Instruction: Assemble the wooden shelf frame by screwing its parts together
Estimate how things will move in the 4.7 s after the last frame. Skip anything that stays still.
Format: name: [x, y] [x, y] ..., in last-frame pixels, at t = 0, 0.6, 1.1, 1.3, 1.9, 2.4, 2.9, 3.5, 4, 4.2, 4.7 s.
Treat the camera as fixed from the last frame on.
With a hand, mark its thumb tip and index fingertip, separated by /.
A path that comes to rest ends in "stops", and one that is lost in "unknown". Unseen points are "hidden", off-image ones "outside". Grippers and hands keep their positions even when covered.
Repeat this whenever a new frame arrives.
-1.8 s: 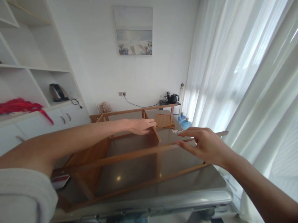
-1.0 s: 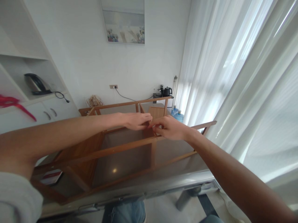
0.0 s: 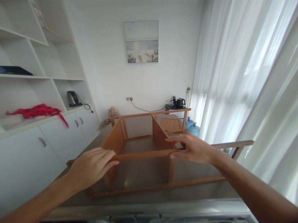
wooden shelf frame: [142, 155] [138, 158] [139, 158] [144, 159] [148, 161] [148, 160] [146, 159] [146, 159] [148, 157] [151, 158] [155, 160]
wooden shelf panel: [161, 141] [160, 146] [162, 145] [164, 145] [168, 139] [165, 140] [166, 138] [165, 143] [168, 146] [170, 144] [171, 145]
small dark screwdriver tool: [182, 148] [183, 157] [183, 156] hidden hidden hidden hidden hidden hidden hidden hidden
left hand: [117, 160]/[110, 163] [112, 160]/[109, 160] [138, 126]/[135, 128] [159, 118]/[157, 115] [160, 117]/[160, 116] [162, 119]/[165, 118] [161, 117]/[164, 118] [163, 118]/[163, 115] unknown
right hand: [170, 155]/[166, 141] [165, 165]/[167, 145] [166, 165]/[166, 146] [166, 166]/[165, 149] [166, 166]/[165, 147] [167, 166]/[164, 147] [167, 165]/[164, 147] [172, 165]/[164, 147] [173, 166]/[167, 153] [173, 166]/[168, 156] [172, 166]/[169, 158]

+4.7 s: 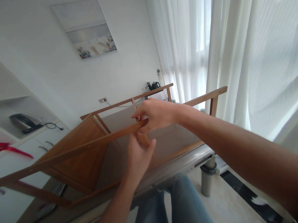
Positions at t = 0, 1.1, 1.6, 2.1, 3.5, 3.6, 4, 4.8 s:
wooden shelf frame: [120, 134] [110, 117] [108, 116] [106, 116] [107, 116] [107, 117] [108, 117] [108, 122]
wooden shelf panel: [137, 115] [134, 119] [132, 119] [130, 120] [131, 120] [131, 120] [131, 120] [132, 124]
left hand: [153, 138]/[142, 130] [141, 127]/[139, 117] [139, 126]/[138, 117] [139, 126]/[137, 116] [139, 126]/[137, 116] [139, 126]/[137, 117] [139, 127]/[136, 116] [140, 130]/[137, 121]
right hand: [140, 132]/[137, 127] [129, 116]/[132, 112] [129, 114]/[129, 109] [126, 115]/[137, 109] [127, 117]/[129, 110] [127, 117]/[129, 110] [128, 116]/[128, 110] [129, 123]/[129, 115]

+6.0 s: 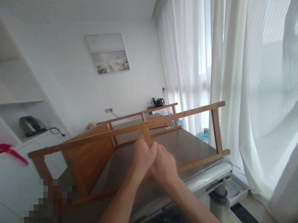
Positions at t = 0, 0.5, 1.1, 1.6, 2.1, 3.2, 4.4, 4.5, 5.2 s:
wooden shelf frame: [124, 130] [123, 129] [124, 131] [123, 130] [138, 141] [141, 143] [135, 143] [138, 142] [142, 139]
wooden shelf panel: [145, 130] [144, 130] [144, 132] [143, 134] [150, 130] [156, 142] [154, 131] [153, 129] [152, 126]
left hand: [151, 143]/[151, 139] [149, 142]/[149, 136] [148, 144]/[147, 135] [149, 143]/[148, 137] [164, 148]/[159, 142] unknown
right hand: [151, 157]/[152, 154] [154, 158]/[150, 157] [155, 157]/[152, 158] [156, 158]/[151, 157] [166, 165]/[167, 171] [160, 159]/[166, 169] [160, 162]/[161, 167] [160, 163]/[160, 167] [158, 164]/[161, 168]

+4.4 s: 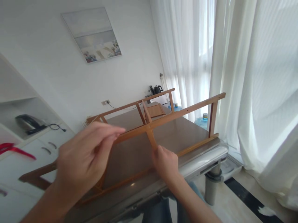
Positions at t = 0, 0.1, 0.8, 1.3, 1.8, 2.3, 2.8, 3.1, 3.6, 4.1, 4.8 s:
wooden shelf frame: [130, 134] [133, 132] [136, 129] [138, 127] [142, 127] [128, 135] stops
wooden shelf panel: [148, 120] [147, 118] [146, 115] [153, 139] [153, 139] [153, 139] [153, 139] [153, 139] [146, 141] [139, 121] [139, 117]
right hand: [156, 150]/[157, 155] [156, 151]/[157, 155] [154, 152]/[157, 156] [159, 114]/[158, 115] [162, 107]/[167, 117] [179, 148]/[178, 156] [161, 181]/[158, 184] [174, 141]/[177, 150] [159, 132]/[162, 136] [142, 111]/[145, 117] [150, 117]/[152, 122]

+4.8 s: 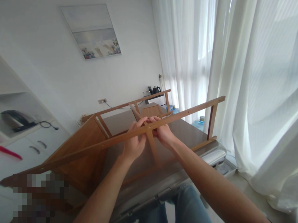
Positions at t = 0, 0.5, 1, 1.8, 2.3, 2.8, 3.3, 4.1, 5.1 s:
wooden shelf panel: [140, 118] [144, 111] [144, 107] [146, 110] [150, 110] [141, 107] [125, 108] [122, 114] [123, 116]
small metal screw: hidden hidden hidden [154, 132] [149, 130] [151, 128] [152, 127] hidden [163, 127]
left hand: [146, 130]/[147, 119] [149, 136]/[149, 127] [153, 130]/[151, 128] [151, 132]/[149, 128] [156, 128]/[147, 128] [156, 132]/[150, 127] [154, 130]/[152, 128] [158, 126]/[158, 128] [160, 127]/[157, 127]
right hand: [150, 117]/[152, 123] [153, 125]/[154, 125] [163, 126]/[160, 132] [155, 136]/[155, 137] [151, 134]/[150, 137] [151, 130]/[151, 131] [156, 131]/[153, 130] [160, 128]/[159, 128] [164, 130]/[167, 130]

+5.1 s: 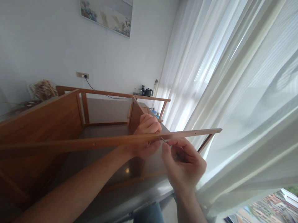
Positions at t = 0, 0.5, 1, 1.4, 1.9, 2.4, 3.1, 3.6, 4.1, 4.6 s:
right hand: [164, 144]/[167, 145] [162, 143]/[164, 142] [162, 141]/[163, 142] [161, 141]/[163, 141] [161, 142]/[162, 141] [164, 146]/[166, 148] [162, 143]/[163, 145] [161, 142]/[162, 144] [162, 142]/[162, 143] [163, 146]/[167, 143]

